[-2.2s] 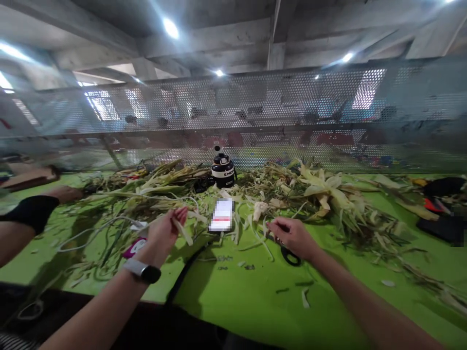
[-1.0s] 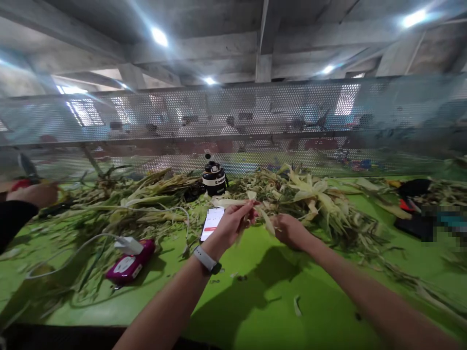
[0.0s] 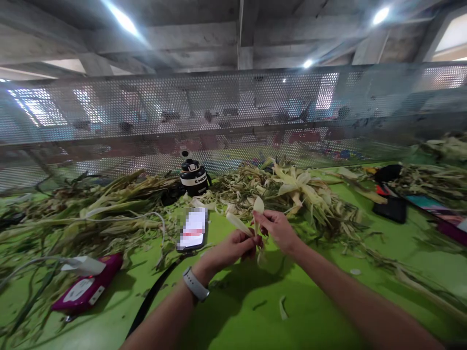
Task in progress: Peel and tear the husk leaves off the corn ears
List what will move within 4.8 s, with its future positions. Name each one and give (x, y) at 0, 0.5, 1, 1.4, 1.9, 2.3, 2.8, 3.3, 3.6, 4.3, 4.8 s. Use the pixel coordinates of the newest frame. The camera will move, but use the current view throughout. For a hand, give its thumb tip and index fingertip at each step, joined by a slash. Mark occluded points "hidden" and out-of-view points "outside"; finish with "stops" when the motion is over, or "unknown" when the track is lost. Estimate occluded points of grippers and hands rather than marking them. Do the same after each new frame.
pale knotted corn husk strips: (254, 232) (251, 217) (242, 219) (240, 218) (235, 216) (249, 221) (251, 217) (250, 220) (251, 220) (249, 219) (244, 216)
left hand: (264, 238)/(258, 250) (248, 220)/(246, 221) (244, 218)/(242, 218) (246, 219)/(244, 220) (245, 220)/(242, 218) (252, 233)/(254, 228) (246, 228)/(247, 216) (249, 228)/(251, 225) (252, 224)/(250, 225) (252, 224)/(249, 224) (247, 221)/(241, 219)
right hand: (254, 213)/(256, 226) (256, 210)/(256, 222) (252, 223)/(252, 227) (251, 226)/(253, 230) (249, 232)/(256, 239) (256, 224)/(260, 225) (253, 227)/(258, 227) (255, 223)/(260, 225) (255, 223)/(259, 225) (255, 222)/(257, 225) (251, 223)/(260, 207)

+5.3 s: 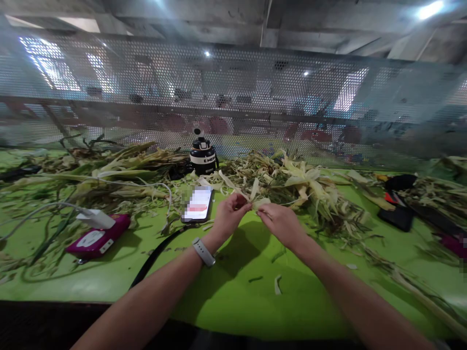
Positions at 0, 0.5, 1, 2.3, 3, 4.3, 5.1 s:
pale knotted corn husk strips: (252, 201) (255, 202) (260, 211) (256, 208) (260, 206) (257, 209) (257, 209)
left hand: (254, 206)/(249, 204) (259, 215)/(256, 215) (257, 206)/(256, 198) (258, 217)/(255, 210) (258, 210)/(254, 203) stops
right hand: (258, 213)/(257, 215) (261, 210)/(261, 212) (260, 208)/(262, 208) (260, 212)/(260, 213) (259, 205)/(264, 211) (260, 204)/(258, 216) (259, 210)/(263, 212)

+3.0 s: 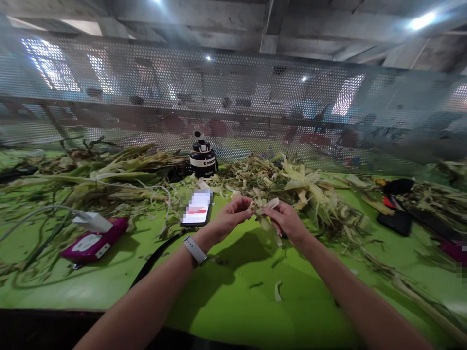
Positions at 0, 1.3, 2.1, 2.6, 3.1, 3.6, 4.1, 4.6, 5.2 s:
pale knotted corn husk strips: (260, 210) (257, 213) (257, 213) (262, 220) (268, 237) (274, 250) (262, 213) (261, 220) (256, 211)
left hand: (258, 214)/(254, 207) (258, 212)/(249, 208) (257, 214)/(251, 208) (265, 228)/(264, 227) (269, 237)/(269, 239) (277, 253)/(273, 262) (262, 216)/(258, 224) (269, 218)/(266, 235) (262, 210)/(255, 220)
right hand: (260, 209)/(264, 215) (260, 208)/(258, 220) (259, 214)/(263, 216) (262, 215)/(264, 211) (258, 220)/(262, 221) (266, 201)/(272, 206) (264, 204)/(268, 211) (261, 207)/(265, 214) (261, 211)/(266, 222)

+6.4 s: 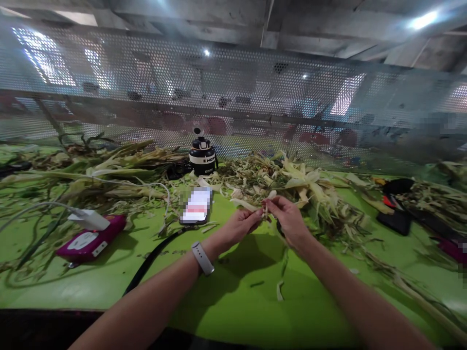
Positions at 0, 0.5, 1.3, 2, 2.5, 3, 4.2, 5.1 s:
pale knotted corn husk strips: (263, 209) (262, 208) (260, 206) (262, 204) (262, 217) (271, 227) (259, 212) (251, 201)
left hand: (268, 210)/(254, 228) (261, 204)/(258, 220) (255, 204)/(252, 214) (262, 206)/(260, 209) (268, 217)/(270, 223) unknown
right hand: (264, 202)/(265, 205) (261, 203)/(263, 216) (265, 203)/(261, 209) (265, 202)/(260, 206) (261, 207)/(260, 209) (260, 206)/(261, 209) (262, 224)/(265, 227) (270, 202)/(272, 205)

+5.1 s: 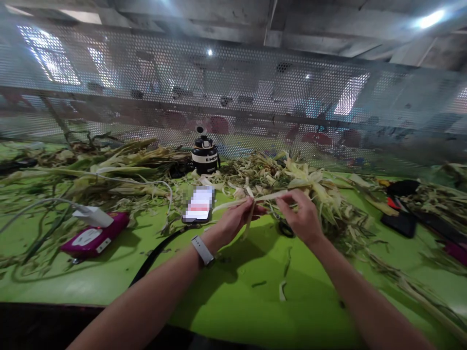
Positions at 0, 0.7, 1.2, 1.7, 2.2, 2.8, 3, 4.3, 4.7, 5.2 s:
pale knotted corn husk strips: (253, 200) (256, 206) (263, 209) (265, 206) (262, 206) (261, 204) (261, 205) (246, 195) (260, 201) (262, 205)
left hand: (255, 200)/(261, 207) (261, 204)/(263, 206) (272, 212)/(272, 221) (263, 206)/(264, 216) (263, 203)/(264, 218) (263, 202)/(252, 221) (262, 202)/(257, 217) (254, 200)/(252, 196) (263, 208)/(261, 205) (265, 213)/(266, 208)
right hand: (273, 202)/(275, 205) (252, 228)/(259, 236) (267, 202)/(266, 207) (272, 198)/(270, 205) (269, 202)/(264, 208) (270, 202)/(264, 206) (271, 201)/(265, 205) (252, 220)/(254, 225) (269, 204)/(268, 208) (268, 204)/(270, 212)

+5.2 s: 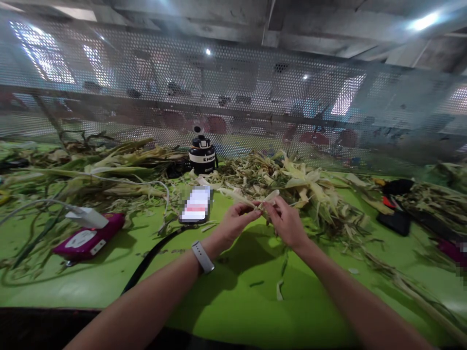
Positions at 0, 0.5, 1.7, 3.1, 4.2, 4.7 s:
left hand: (262, 213)/(263, 208) (256, 207)/(251, 208) (257, 210)/(256, 204) (252, 203)/(250, 198) (248, 204)/(246, 198) (251, 208)/(251, 199)
right hand: (266, 204)/(267, 212) (257, 215)/(260, 218) (263, 212)/(265, 207) (271, 209)/(261, 200) (274, 218)/(264, 208) (273, 228)/(262, 225)

